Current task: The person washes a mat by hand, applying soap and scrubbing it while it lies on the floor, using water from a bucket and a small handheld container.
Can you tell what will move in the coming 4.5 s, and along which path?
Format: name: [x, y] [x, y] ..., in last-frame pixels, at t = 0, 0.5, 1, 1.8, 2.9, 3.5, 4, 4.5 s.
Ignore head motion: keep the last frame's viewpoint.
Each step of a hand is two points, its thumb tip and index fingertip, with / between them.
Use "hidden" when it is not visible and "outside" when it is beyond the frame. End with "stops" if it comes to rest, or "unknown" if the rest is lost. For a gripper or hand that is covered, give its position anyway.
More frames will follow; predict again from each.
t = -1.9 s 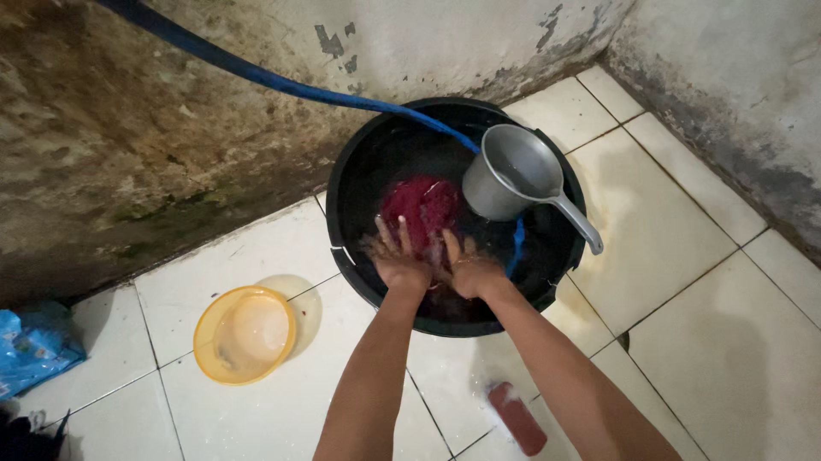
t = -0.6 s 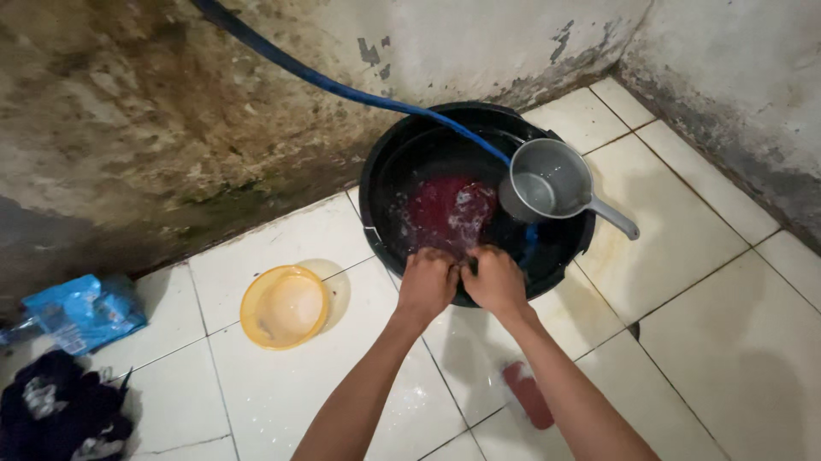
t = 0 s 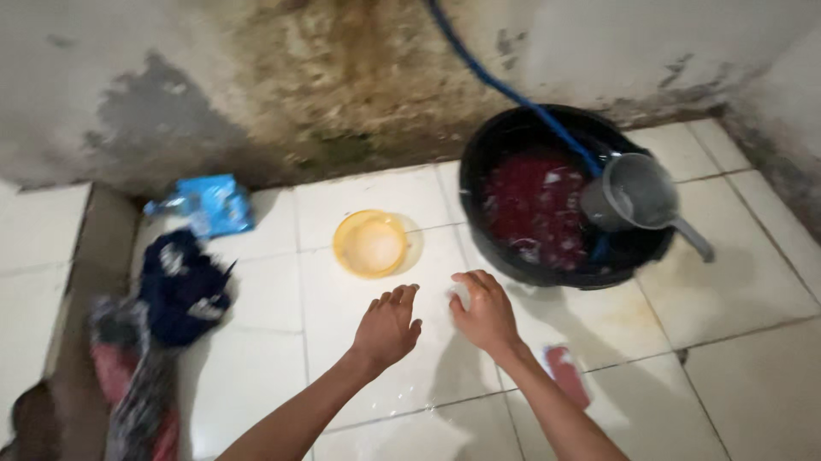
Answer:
oval grey and red braided mat: [135, 382] [135, 382] [135, 382] [58, 458] [316, 368] [368, 376] [362, 391] [361, 396]
left hand: [417, 324]/[413, 287] [300, 392]/[285, 369] outside outside [249, 451]/[231, 426] [292, 410]/[295, 395] [329, 427]/[317, 439] [341, 403]/[337, 374]
right hand: [453, 295]/[455, 277] [371, 372]/[356, 349] [227, 440]/[218, 416] [136, 419]/[111, 413] [364, 400]/[353, 390] [402, 405]/[414, 383] [404, 419]/[414, 400] [393, 374]/[407, 375]

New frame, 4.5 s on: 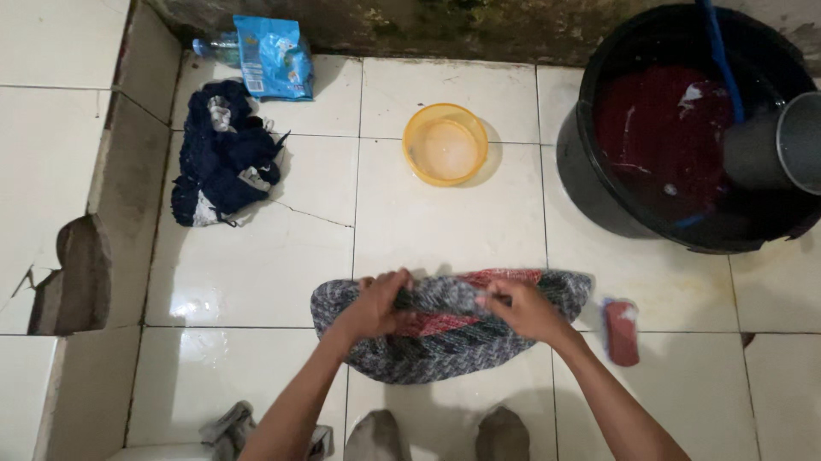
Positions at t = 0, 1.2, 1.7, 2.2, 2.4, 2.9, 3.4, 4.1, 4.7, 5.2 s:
oval grey and red braided mat: [446, 323] [444, 290] [442, 290] [442, 296] [442, 300] [436, 291] stops
grey plastic water dipper: [786, 147] [786, 147] [786, 147] [786, 147] [786, 147] [786, 147] [786, 147] [786, 147] [805, 191] [748, 204]
left hand: [414, 319]/[411, 289] [390, 236]/[360, 211] [427, 322]/[407, 269] [427, 332]/[407, 273] [427, 339]/[411, 276] [433, 317]/[422, 275] [616, 276]/[628, 242] [730, 269]/[711, 250] [732, 265]/[709, 240] [655, 236]/[631, 218]
right hand: [478, 305]/[488, 309] [506, 234]/[541, 219] [484, 276]/[503, 241] [474, 318]/[493, 275] [473, 326]/[494, 281] [485, 313]/[509, 279] [657, 281]/[672, 278] outside [815, 229]/outside [769, 245]/[772, 270]

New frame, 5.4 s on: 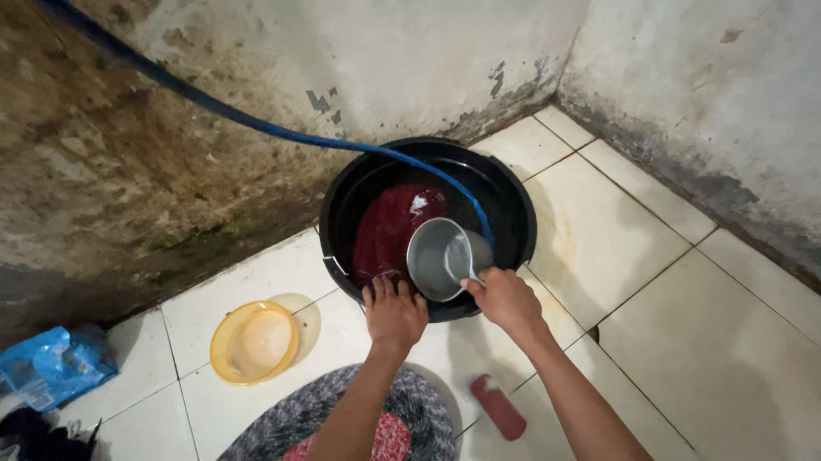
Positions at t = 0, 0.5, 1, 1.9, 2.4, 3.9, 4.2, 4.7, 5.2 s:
grey plastic water dipper: [444, 259] [433, 268] [442, 252] [277, 381] [242, 441] outside [337, 437] [337, 378] [363, 370]
left hand: [417, 295]/[397, 282] [425, 299]/[397, 275] [415, 275]/[394, 262] [237, 450]/[240, 445] outside outside outside [324, 431]/[315, 418] [339, 431]/[334, 407]
right hand: [462, 281]/[480, 287] [452, 285]/[470, 298] [465, 280]/[490, 303] [335, 411]/[349, 420] [296, 456]/[326, 445] outside/[402, 447] [405, 448]/[422, 423] [393, 400]/[412, 385] [420, 394]/[440, 380]

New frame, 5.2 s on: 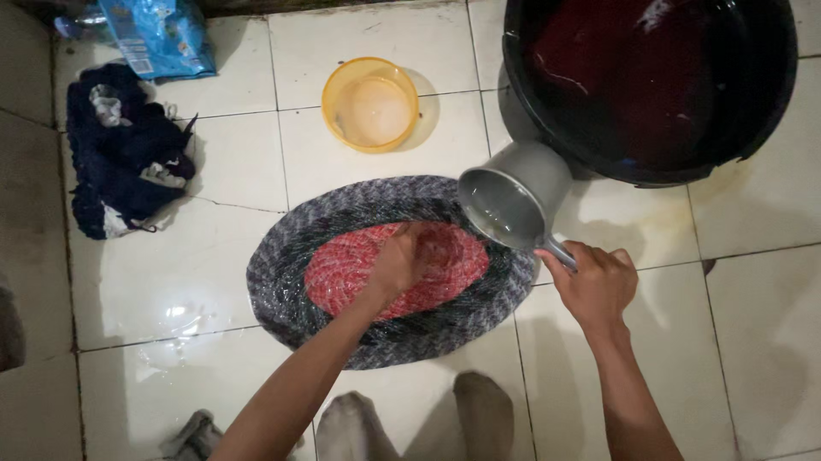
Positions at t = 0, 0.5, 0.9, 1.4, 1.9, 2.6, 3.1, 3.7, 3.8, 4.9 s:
grey plastic water dipper: [511, 200] [521, 229] [522, 220] [623, 104] [617, 88] [638, 102] stops
red scrub brush: [590, 278] [590, 278] [590, 278] [590, 278] [590, 278] [590, 278] [576, 251] [528, 244] [525, 238] hidden
left hand: [427, 246]/[429, 223] [450, 269]/[456, 251] [456, 253]/[464, 237] [556, 182]/[558, 167] [601, 165]/[599, 144] [591, 203]/[598, 192] [512, 274]/[524, 249] [461, 277]/[469, 244] [447, 280]/[452, 250] [351, 222]/[346, 218]
right hand: [538, 253]/[564, 250] [552, 290]/[574, 283] [559, 292]/[587, 290] [633, 191]/[662, 192] [645, 155]/[664, 148] [593, 234]/[619, 220] [559, 257]/[590, 234] [514, 256]/[521, 227] [508, 251]/[524, 221] [382, 151]/[412, 138]

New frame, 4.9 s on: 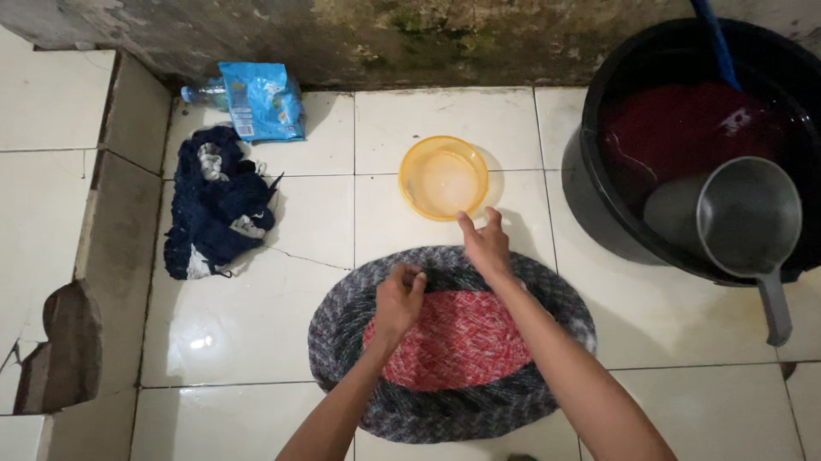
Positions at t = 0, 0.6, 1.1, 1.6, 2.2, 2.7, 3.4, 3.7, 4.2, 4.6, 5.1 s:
yellow plastic soap bowl: [444, 178] [445, 194] [432, 229] [417, 269] [412, 273] [404, 280] [427, 282] [454, 278] [481, 272] [490, 227] [463, 162]
left hand: [421, 275]/[417, 271] [398, 271]/[394, 267] [372, 278]/[370, 276] [365, 303]/[363, 300] [357, 314]/[356, 309] [359, 315]/[357, 312] [380, 320]/[379, 317] [406, 315]/[401, 311] [431, 303]/[431, 297] [439, 261]/[436, 255] [437, 205]/[429, 195]
right hand: [459, 215]/[487, 206] [464, 221]/[465, 214] [465, 253]/[462, 241] [451, 286]/[451, 267] [449, 296]/[452, 268] [445, 305]/[458, 260] [469, 306]/[484, 264] [498, 308]/[514, 262] [523, 303]/[541, 257] [525, 256]/[522, 239] [486, 194]/[485, 186]

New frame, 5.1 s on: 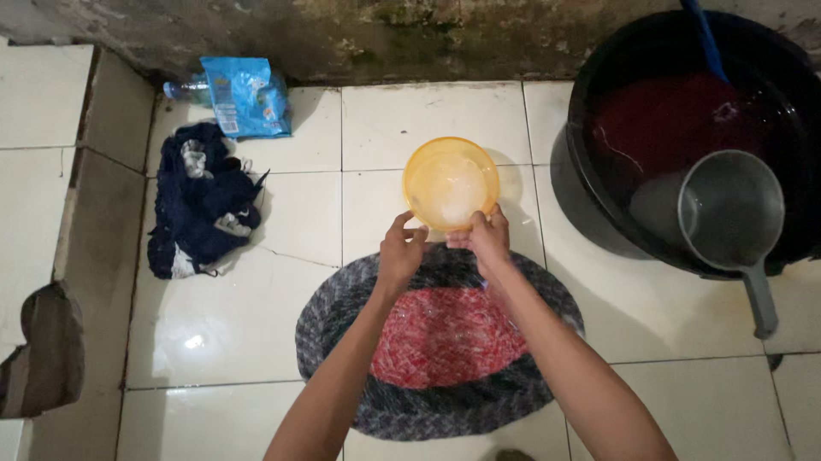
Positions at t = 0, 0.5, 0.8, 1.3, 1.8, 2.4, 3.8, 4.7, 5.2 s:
red scrub brush: hidden hidden hidden [476, 343] [517, 342] [485, 346] [552, 367] [542, 394] [551, 383]
left hand: [423, 228]/[414, 216] [430, 229]/[412, 209] [434, 278]/[427, 264] [450, 363]/[449, 316] [444, 368]/[435, 315] [442, 367]/[429, 317] [468, 391]/[495, 365] [505, 411]/[513, 363] [505, 415]/[524, 382]
right hand: [474, 213]/[473, 203] [472, 207]/[470, 200] [503, 265]/[517, 244] [466, 360]/[463, 333] [507, 340]/[495, 345] [473, 362]/[465, 339] [537, 378]/[537, 360] [530, 408]/[533, 378] [538, 394]/[544, 368]

